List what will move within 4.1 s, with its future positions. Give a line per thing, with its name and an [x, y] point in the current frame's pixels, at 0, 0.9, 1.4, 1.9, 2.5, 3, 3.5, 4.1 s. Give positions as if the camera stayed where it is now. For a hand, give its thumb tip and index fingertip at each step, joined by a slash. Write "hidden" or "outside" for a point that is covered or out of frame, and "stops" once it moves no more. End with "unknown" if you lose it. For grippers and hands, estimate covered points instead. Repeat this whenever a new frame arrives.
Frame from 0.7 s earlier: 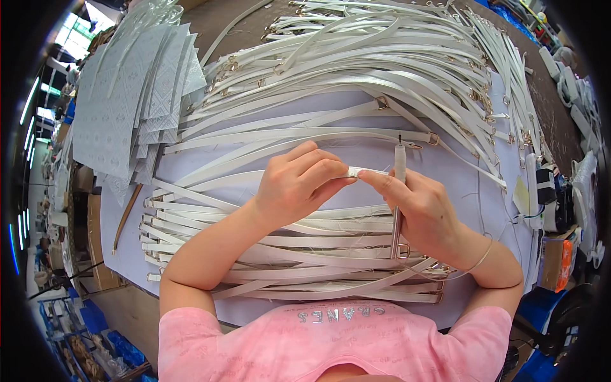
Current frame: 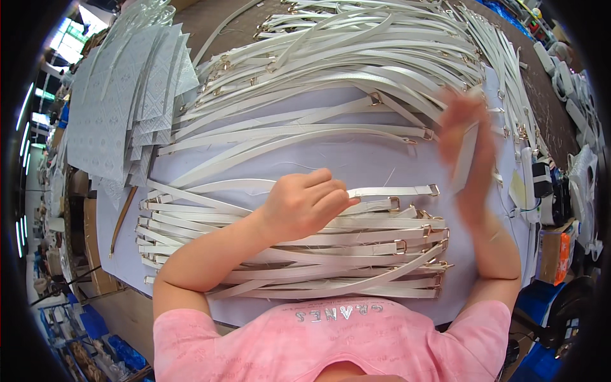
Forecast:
white strap with metal buckle: [355, 193] [343, 171] stops
metal thread-burner pen with white wrapped grip: [466, 156] [397, 193] [398, 199] [396, 198] [443, 174] [400, 195] stops
left hand: [349, 197]/[338, 194] [341, 180]/[327, 179] stops
right hand: [452, 115]/[439, 101] [391, 199]/[360, 171] [393, 198]/[361, 166] [390, 199]/[357, 172] [418, 176]/[390, 139] [394, 197]/[360, 173] [392, 197]/[359, 172] [387, 192]/[358, 164]

